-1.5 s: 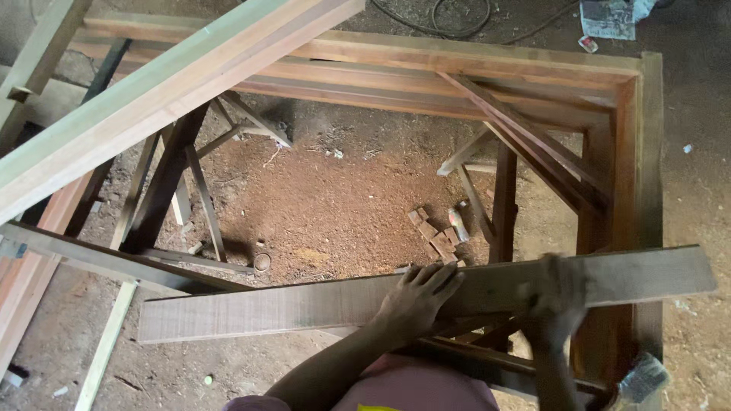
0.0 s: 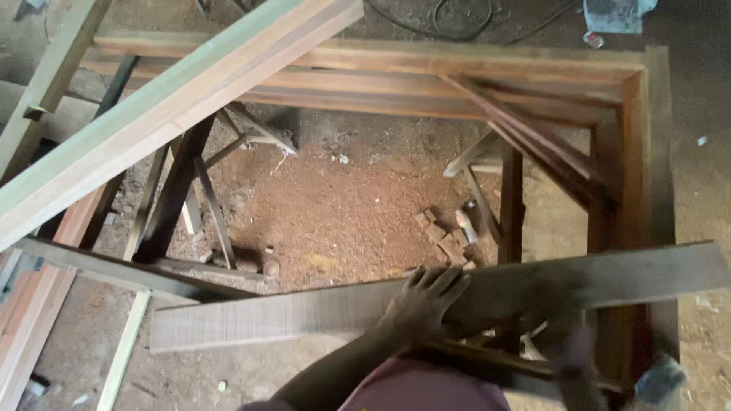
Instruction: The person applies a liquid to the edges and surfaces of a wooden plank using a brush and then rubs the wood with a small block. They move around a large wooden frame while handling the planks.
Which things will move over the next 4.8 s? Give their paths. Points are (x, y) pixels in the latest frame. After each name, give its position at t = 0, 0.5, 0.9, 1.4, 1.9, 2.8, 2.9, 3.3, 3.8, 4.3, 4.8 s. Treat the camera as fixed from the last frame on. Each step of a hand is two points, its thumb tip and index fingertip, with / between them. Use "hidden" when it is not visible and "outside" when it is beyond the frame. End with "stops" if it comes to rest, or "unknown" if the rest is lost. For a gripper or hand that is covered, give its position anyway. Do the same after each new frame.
long flat brown wooden plank: (445, 298) (450, 289) (443, 289) (434, 290) (431, 286) (429, 286) (423, 285) (424, 285) (423, 286) (429, 289) (444, 305)
small dark sanding block: (556, 300) (560, 282) (558, 278) (531, 288) (587, 268) (593, 270) (629, 264) (614, 266) (595, 270) (664, 268) (648, 303)
left hand: (460, 330)/(467, 274) (457, 318)/(464, 266) (462, 321)/(463, 266) (468, 317)/(462, 262) (496, 335)/(498, 295) (507, 292)/(508, 248) (506, 296)/(506, 250) (511, 296)/(500, 251) (514, 301)/(504, 248) (512, 305)/(500, 254) (524, 324)/(503, 266)
right hand: (526, 299)/(535, 273) (526, 284)/(543, 255) (518, 284)/(524, 255) (522, 304)/(521, 272) (548, 286)/(546, 254) (574, 289)/(573, 257) (588, 283)/(593, 254) (578, 290)/(584, 267) (594, 286)/(598, 262) (617, 288)/(633, 264) (616, 305)/(632, 278)

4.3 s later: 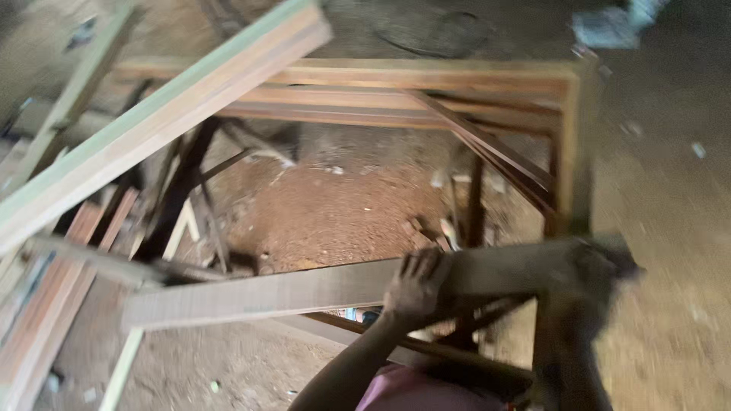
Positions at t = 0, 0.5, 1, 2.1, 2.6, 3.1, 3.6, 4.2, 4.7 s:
long flat brown wooden plank: (383, 283) (390, 295) (383, 292) (374, 276) (377, 275) (358, 277) (358, 277) (370, 272) (385, 266)
small dark sanding block: (592, 260) (576, 293) (557, 265) (501, 254) (500, 255) (412, 258) (392, 267) (425, 261) (406, 269)
left hand: (459, 298)/(448, 250) (464, 314)/(446, 260) (459, 311)/(446, 258) (494, 289)/(507, 263) (530, 293)/(518, 244) (452, 281)/(428, 234) (432, 285)/(405, 249) (443, 287)/(438, 250) (410, 284)/(414, 254)
right hand: (551, 280)/(567, 258) (547, 295)/(562, 269) (548, 281)/(560, 249) (548, 246)/(562, 224) (580, 205)/(602, 191) (555, 202)/(581, 185) (508, 213)/(528, 204) (492, 205)/(507, 200) (467, 225)/(481, 218)

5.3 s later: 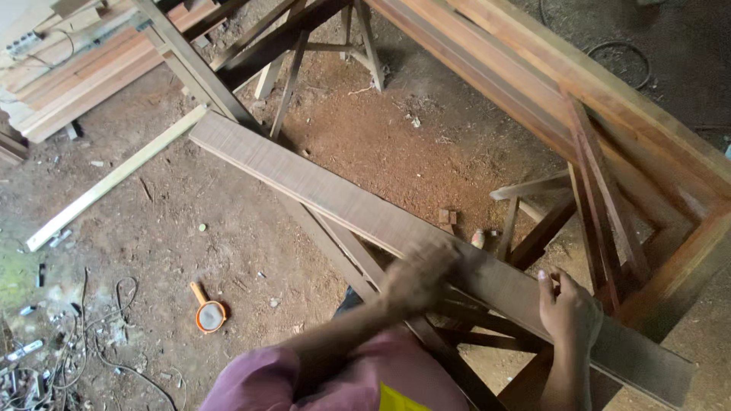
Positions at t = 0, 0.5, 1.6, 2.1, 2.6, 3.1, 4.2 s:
long flat brown wooden plank: (440, 253) (443, 253) (398, 229) (395, 223) (400, 234) (391, 234) (373, 210)
small dark sanding block: (434, 258) (395, 232) (314, 186) (315, 184) (319, 186) (293, 175) (254, 148)
left hand: (436, 280)/(448, 250) (398, 249)/(405, 214) (319, 205)/(329, 175) (316, 201)/(331, 175) (327, 206)/(330, 172) (290, 191)/(289, 152) (270, 172)/(264, 140)
right hand: (542, 275)/(556, 271) (453, 242)/(473, 227) (376, 214)/(405, 199) (384, 201)/(417, 200) (389, 210)/(412, 209) (341, 210)/(354, 181) (323, 210)/(335, 173)

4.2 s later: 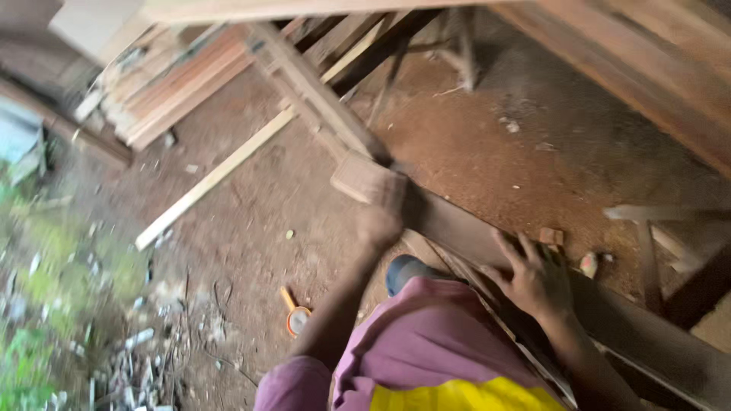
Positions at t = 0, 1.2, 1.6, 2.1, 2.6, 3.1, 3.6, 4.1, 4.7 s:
long flat brown wooden plank: (548, 280) (553, 287) (553, 296) (551, 297) (545, 289) (545, 290) (553, 302) (554, 302) (541, 296)
small dark sanding block: (392, 191) (408, 199) (405, 205) (373, 185) (387, 186) (345, 159) (403, 195) (358, 174) (392, 197)
left hand: (408, 217)/(403, 183) (401, 209)/(403, 176) (411, 220)/(400, 191) (389, 206)/(377, 180) (385, 197)/(375, 170) (368, 174)/(354, 148) (395, 206)/(393, 177) (380, 196)/(365, 171) (388, 206)/(388, 175)
right hand: (481, 271)/(494, 229) (467, 273)/(481, 223) (432, 260)/(449, 215) (412, 251)/(423, 205) (416, 250)/(422, 203) (417, 250)/(422, 203) (415, 251)/(428, 205) (416, 251)/(442, 202) (427, 238)/(456, 191)

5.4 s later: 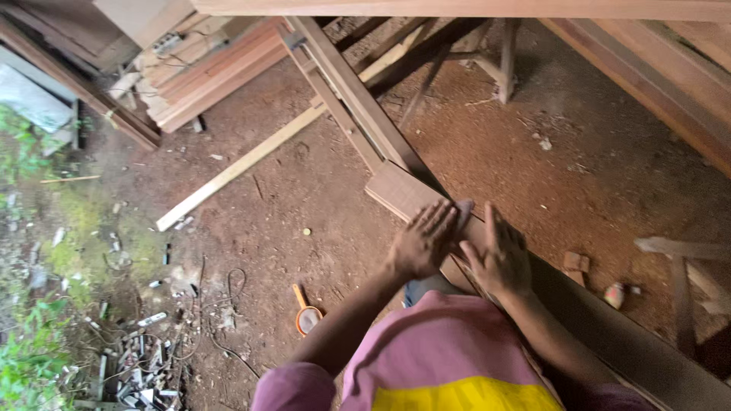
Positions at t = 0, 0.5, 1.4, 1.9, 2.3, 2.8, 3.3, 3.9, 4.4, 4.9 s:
long flat brown wooden plank: (554, 299) (559, 299) (560, 317) (585, 338) (584, 332) (596, 345) (601, 346) (617, 363) (657, 370) (650, 364)
small dark sanding block: (452, 218) (393, 182) (419, 220) (489, 254) (490, 255) (672, 400) (604, 347) (631, 365) (607, 337) (585, 311)
left hand: (441, 230)/(441, 199) (409, 197)/(397, 173) (410, 230)/(423, 207) (409, 226)/(396, 192) (420, 228)/(419, 198) (411, 230)/(400, 198) (415, 226)/(398, 195) (481, 298)/(487, 270) (545, 340)/(559, 333) (503, 289)/(503, 256)
right hand: (459, 243)/(488, 204) (463, 244)/(491, 204) (424, 233)/(449, 199) (459, 260)/(475, 247) (457, 256)/(478, 233) (622, 357)/(692, 360) (571, 327)/(564, 312) (579, 347)/(591, 330) (627, 365)/(681, 347) (555, 311)/(589, 297)

